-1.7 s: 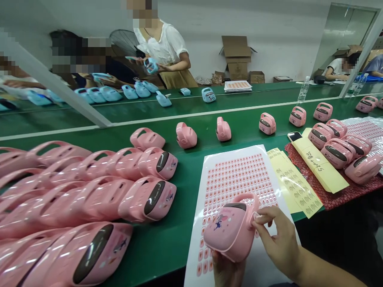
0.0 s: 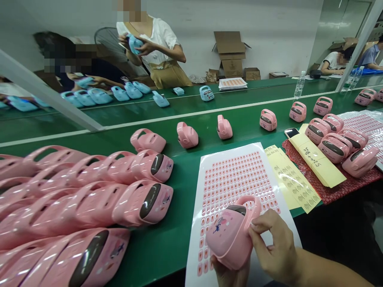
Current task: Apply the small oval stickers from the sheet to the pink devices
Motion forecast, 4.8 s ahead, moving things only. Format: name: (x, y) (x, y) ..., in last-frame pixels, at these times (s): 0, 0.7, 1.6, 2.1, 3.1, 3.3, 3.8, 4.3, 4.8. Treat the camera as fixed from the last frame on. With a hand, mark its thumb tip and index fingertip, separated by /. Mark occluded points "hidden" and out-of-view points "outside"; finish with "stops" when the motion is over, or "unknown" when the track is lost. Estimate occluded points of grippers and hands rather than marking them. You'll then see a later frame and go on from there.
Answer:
pink device with handle: (232, 234) (227, 235) (227, 228) (234, 232) (249, 241) stops
small oval sticker: (251, 228) (242, 227) hidden hidden hidden hidden hidden hidden hidden
right hand: (257, 229)/(252, 230) (242, 240)/(243, 218) (251, 227)/(256, 191) (263, 226)/(252, 225) (265, 255)/(250, 272) (261, 267)/(252, 276) (254, 275)/(253, 273) (259, 267)/(260, 273) (259, 267)/(247, 271)

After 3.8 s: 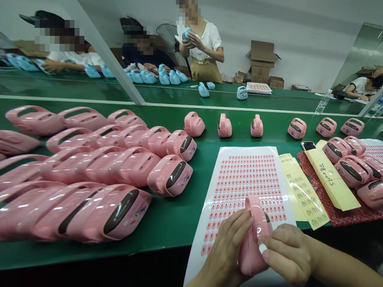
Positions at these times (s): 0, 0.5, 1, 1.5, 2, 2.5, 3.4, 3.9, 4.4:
pink device with handle: (254, 238) (255, 239) (254, 239) (255, 236) (244, 215) (243, 208) (282, 122) (291, 126) (291, 126)
pink device with handle: (257, 127) (257, 127) (257, 127) (257, 127) (257, 127) (257, 127) (257, 127) (257, 109) (257, 170)
small oval sticker: (259, 231) (260, 233) (259, 232) (253, 225) hidden hidden hidden hidden hidden
left hand: (259, 257)/(252, 221) (259, 261)/(252, 223) (257, 258)/(252, 226) (256, 264)/(255, 232) unknown
right hand: (268, 265)/(263, 265) (272, 260)/(268, 268) (275, 259)/(259, 260) (277, 207)/(273, 189) (264, 191)/(261, 185) (263, 226)/(270, 173) (285, 120)/(292, 113) (264, 122)/(270, 117) (274, 161)/(272, 157)

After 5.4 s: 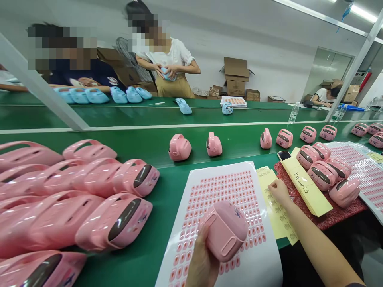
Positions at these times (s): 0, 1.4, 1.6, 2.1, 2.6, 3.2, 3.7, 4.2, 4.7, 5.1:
pink device with handle: (224, 230) (225, 225) (224, 225) (221, 226) (185, 248) (166, 262) (213, 281) (218, 283) outside outside
left hand: (207, 216)/(217, 207) (216, 219)/(207, 208) (214, 219)/(205, 208) (214, 221)/(205, 210) (159, 248)/(170, 231) (130, 272)/(152, 249) outside/(196, 256) outside/(197, 267) outside outside
right hand: (266, 183)/(267, 182) (231, 220)/(234, 220) (229, 220)/(232, 220) (230, 217)/(230, 221) outside outside (219, 266)/(217, 238) (222, 271)/(212, 254) (210, 274)/(211, 220) outside/(190, 281)

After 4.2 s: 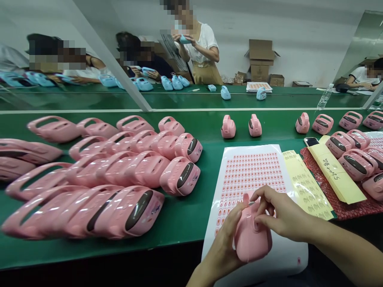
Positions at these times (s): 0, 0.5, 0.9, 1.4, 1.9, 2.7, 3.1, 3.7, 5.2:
pink device with handle: (253, 230) (249, 237) (172, 253) (178, 251) (227, 216) (235, 214) (236, 215) (241, 216) (254, 190)
left hand: (254, 252)/(239, 213) (251, 249)/(237, 226) (192, 259)/(138, 250) (194, 261)/(145, 245) (201, 228)/(223, 207) (211, 225)/(238, 201) (214, 223)/(237, 200) (225, 217)/(250, 198) (239, 187)/(254, 178)
right hand: (258, 221)/(251, 206) (249, 220)/(248, 182) (238, 242)/(230, 225) (244, 246)/(229, 241) (248, 207)/(251, 193) (256, 205)/(252, 202) (257, 195)/(260, 177) (250, 206)/(255, 183) (274, 194)/(272, 173)

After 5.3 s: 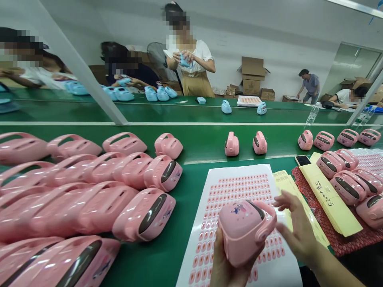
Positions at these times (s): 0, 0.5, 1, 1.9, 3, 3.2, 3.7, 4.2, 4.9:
pink device with handle: (245, 230) (282, 153) (286, 141) stops
pink device with handle: (260, 143) (260, 143) (259, 141) (218, 250) (223, 246) (241, 242) (246, 241) (244, 242) (233, 238)
yellow label sheet: (303, 208) (303, 208) (303, 208) (303, 208) (303, 208) (303, 208) (303, 208) (303, 208) (252, 237)
left hand: (223, 227)/(242, 216) (257, 217)/(258, 201) (257, 224)/(261, 207) (189, 265)/(199, 237) (205, 239)/(215, 220) (226, 235)/(227, 214) (234, 232)/(229, 212) (232, 231)/(229, 213) (224, 229)/(226, 215)
right hand: (271, 224)/(272, 197) (287, 150)/(290, 139) (266, 136)/(270, 131) (285, 197)/(285, 197) (290, 198)/(294, 202) (269, 218)/(274, 220) (249, 232)/(252, 234) (248, 229)/(251, 232) (261, 233)/(264, 210)

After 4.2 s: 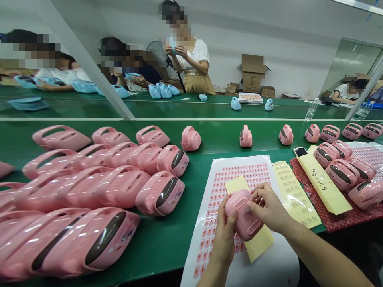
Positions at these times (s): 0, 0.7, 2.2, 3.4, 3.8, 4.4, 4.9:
pink device with handle: (244, 214) (234, 212) (223, 216) (224, 217) (214, 218) (214, 225) (225, 224)
yellow label sheet: (250, 220) (251, 218) (296, 192) (290, 190) (299, 198) stops
left hand: (234, 205)/(231, 194) (227, 204)/(228, 196) (206, 215)/(210, 199) (209, 219)/(210, 201) (189, 222)/(196, 205) (192, 226)/(199, 210) (205, 237)/(214, 214)
right hand: (247, 204)/(250, 206) (259, 213)/(262, 194) (286, 209)/(285, 196) (286, 193)/(284, 179) (276, 212)/(273, 194) (258, 244)/(249, 236) (263, 220)/(267, 215)

